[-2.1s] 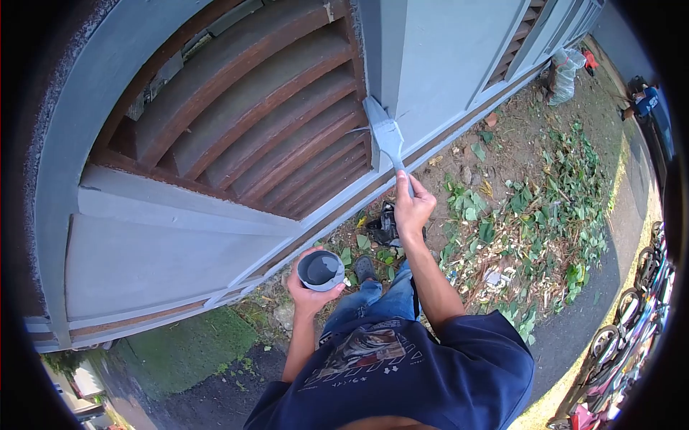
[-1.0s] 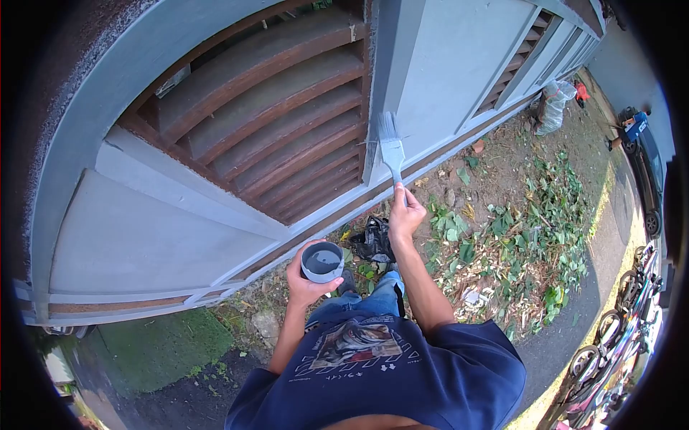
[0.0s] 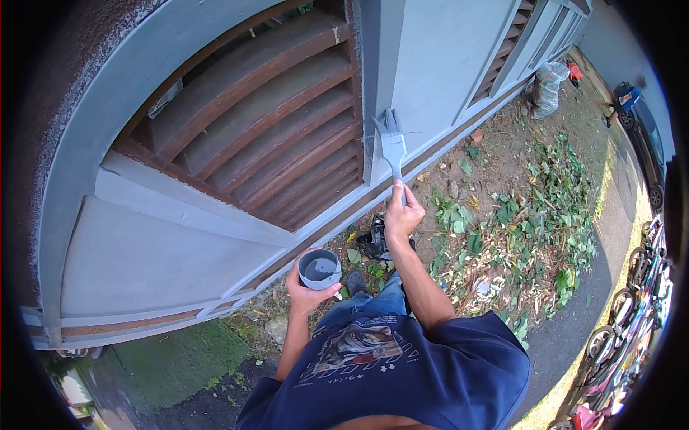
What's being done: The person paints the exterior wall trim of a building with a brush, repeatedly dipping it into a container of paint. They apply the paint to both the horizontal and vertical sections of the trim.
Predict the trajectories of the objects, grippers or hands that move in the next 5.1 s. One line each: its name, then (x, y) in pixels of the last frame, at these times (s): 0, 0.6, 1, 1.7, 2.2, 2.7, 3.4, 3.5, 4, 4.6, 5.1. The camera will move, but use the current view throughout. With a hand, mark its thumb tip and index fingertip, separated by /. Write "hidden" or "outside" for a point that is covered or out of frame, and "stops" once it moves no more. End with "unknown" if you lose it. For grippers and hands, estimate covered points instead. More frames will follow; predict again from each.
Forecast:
gray paintbrush: (393, 150) (388, 159) (389, 168) (387, 159) (391, 167) (382, 189) (387, 166) (387, 175) (386, 154) (387, 194) (386, 151)
left hand: (340, 285)/(316, 252) (338, 283)/(315, 250) (338, 286)/(315, 254) (340, 287)/(318, 256) (341, 290)/(318, 257) (340, 292)/(317, 261) (349, 285)/(331, 252) (349, 286)/(330, 252) (351, 287)/(330, 251) (346, 292)/(323, 258) (342, 293)/(321, 259)
right hand: (399, 183)/(398, 183) (395, 189)/(395, 189) (396, 194)/(395, 195) (392, 192)/(392, 193) (395, 197)/(395, 197) (388, 204)/(392, 209) (391, 187)/(392, 191) (390, 193)/(392, 198) (392, 182)/(395, 186) (388, 204)/(388, 212) (390, 185)/(394, 186)

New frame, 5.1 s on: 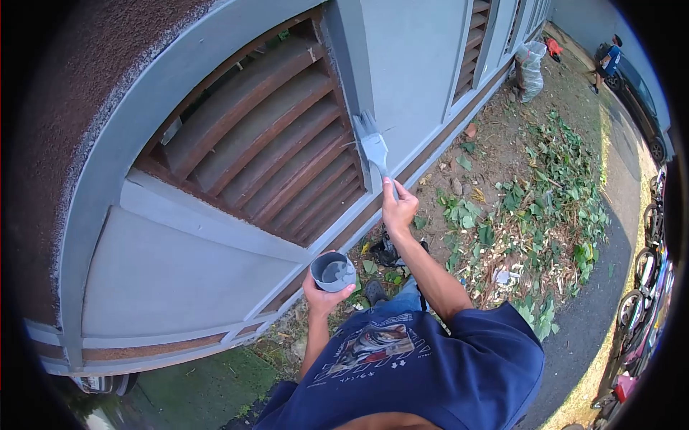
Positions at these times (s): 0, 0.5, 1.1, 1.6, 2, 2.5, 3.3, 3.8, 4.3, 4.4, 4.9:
gray paintbrush: (376, 150) (381, 183) (382, 191) (382, 186) (375, 179) (383, 185) (382, 176) (384, 179) (389, 185) (389, 179) (388, 202)
small gray paint cup: (334, 272) (330, 277) (338, 271) (337, 271) (339, 269) (347, 260) (379, 250) (384, 251) (388, 250) stops
left hand: (353, 285)/(330, 255) (349, 286)/(327, 263) (356, 282)/(334, 257) (356, 280)/(333, 255) (358, 278)/(335, 253) (366, 270)/(346, 246) (396, 255)/(374, 237) (400, 256)/(379, 238) unknown
right hand: (384, 180)/(390, 182) (387, 201)/(390, 203) (391, 208)/(394, 210) (392, 203)/(395, 204) (387, 197)/(391, 198) (394, 204)/(396, 206) (396, 195)/(398, 191) (398, 196)/(400, 193) (402, 202)/(401, 204) (401, 197)/(401, 198) (396, 213)/(398, 217)

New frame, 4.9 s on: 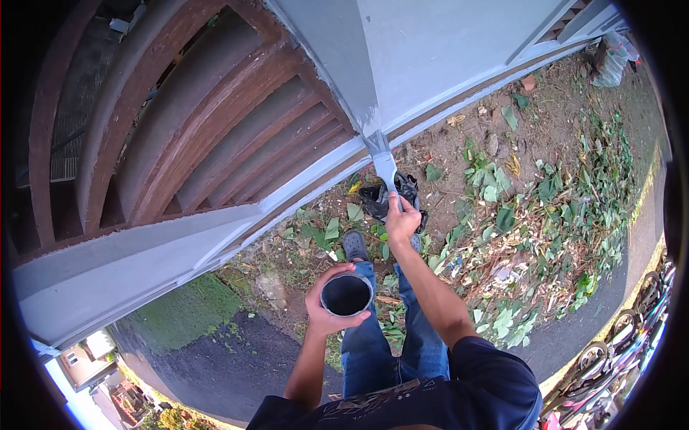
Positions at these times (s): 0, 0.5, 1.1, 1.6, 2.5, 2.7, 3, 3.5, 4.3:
gray paintbrush: (385, 168) (376, 162) (372, 154) (371, 163) (358, 142) (367, 161) (364, 162) (370, 167) (364, 161)
small gray paint cup: (347, 296) (344, 292) (341, 298) (277, 322) (223, 330) (251, 310) (272, 304) (285, 305) (281, 297)
left hand: (368, 312)/(346, 267) (366, 309)/(343, 264) (361, 315)/(338, 270) (300, 349)/(275, 297) (244, 356)/(219, 303) (269, 334)/(255, 288) (291, 325)/(275, 280) (301, 326)/(286, 283) (299, 317)/(283, 275)
right hand: (392, 192)/(396, 195) (386, 207)/(388, 201) (383, 199)/(380, 195) (376, 202)/(375, 200) (355, 195)/(358, 188) (365, 189)/(367, 191) (361, 198)/(362, 195) (371, 190)/(373, 190) (361, 191)/(360, 189)

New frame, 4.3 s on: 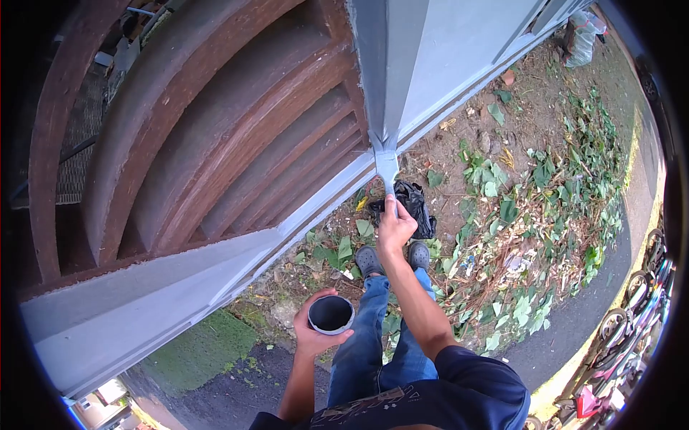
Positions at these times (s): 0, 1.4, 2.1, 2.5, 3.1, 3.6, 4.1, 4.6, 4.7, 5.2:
gray paintbrush: (388, 169) (401, 185) (405, 172) (404, 175) (405, 175) (407, 173) (402, 175) (407, 173) stops
small gray paint cup: (331, 315) (332, 313) (333, 313) (333, 312) (350, 310) (371, 307) (383, 304) (387, 303) stops
right hand: (390, 197)/(387, 197) (404, 215)/(406, 214) (413, 215)/(423, 206) (417, 214)/(425, 204) (417, 206)/(423, 198) (416, 202)/(421, 195) (413, 201)/(419, 195) (418, 201)/(424, 192) (419, 204)/(426, 195) (421, 207)/(427, 199)

